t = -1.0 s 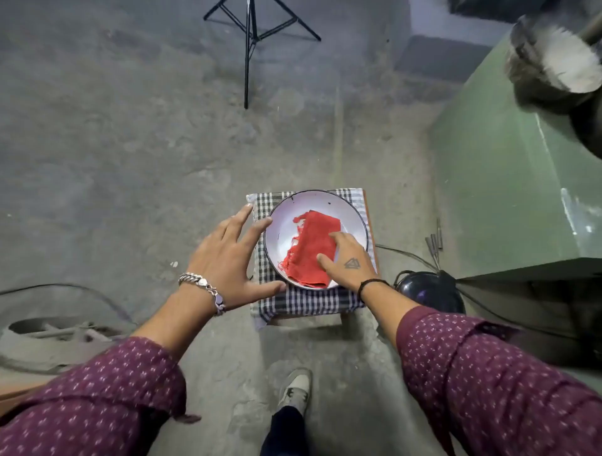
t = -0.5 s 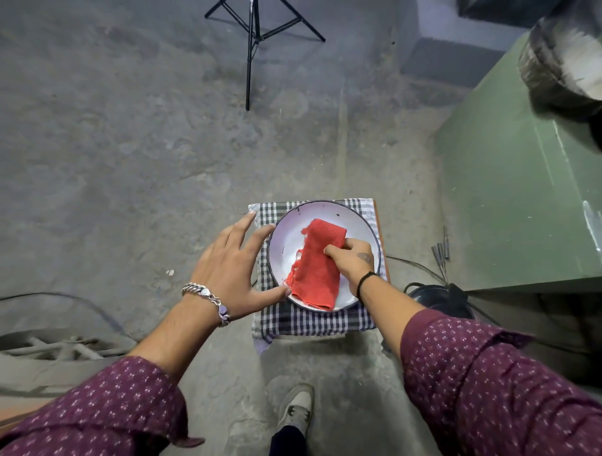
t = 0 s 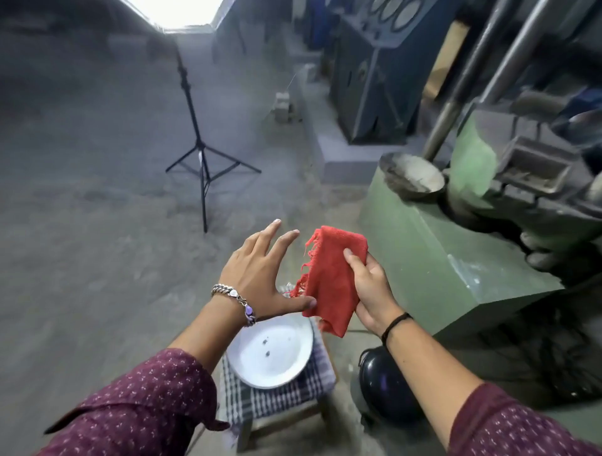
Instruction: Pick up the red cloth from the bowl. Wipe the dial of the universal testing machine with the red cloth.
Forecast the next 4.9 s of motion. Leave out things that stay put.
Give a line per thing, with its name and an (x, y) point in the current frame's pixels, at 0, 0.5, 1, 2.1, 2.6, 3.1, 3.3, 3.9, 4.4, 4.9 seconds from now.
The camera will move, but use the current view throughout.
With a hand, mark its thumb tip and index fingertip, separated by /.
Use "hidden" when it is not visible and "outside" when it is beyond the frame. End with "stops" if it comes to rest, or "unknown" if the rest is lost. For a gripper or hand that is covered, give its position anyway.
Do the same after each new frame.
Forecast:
red cloth: (332, 278) outside hidden hidden hidden hidden hidden hidden hidden hidden
left hand: (320, 304)/(299, 229) outside unknown
right hand: (344, 254)/(338, 250) outside unknown

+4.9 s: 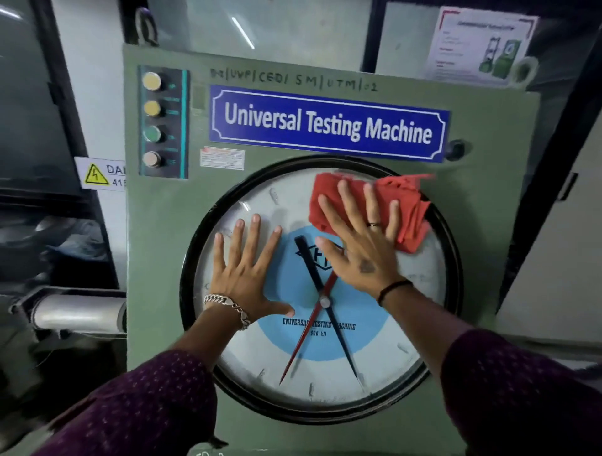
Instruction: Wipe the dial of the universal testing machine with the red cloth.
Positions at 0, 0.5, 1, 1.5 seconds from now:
red cloth: (370, 210) (323, 209) (360, 224) (294, 300)
left hand: (295, 316)/(271, 229) (298, 314)/(254, 240) (290, 318)/(258, 237) (225, 420)/(188, 279)
right hand: (317, 247)/(321, 207) (289, 259)/(280, 218) (353, 244)/(317, 221) (317, 321)/(266, 289)

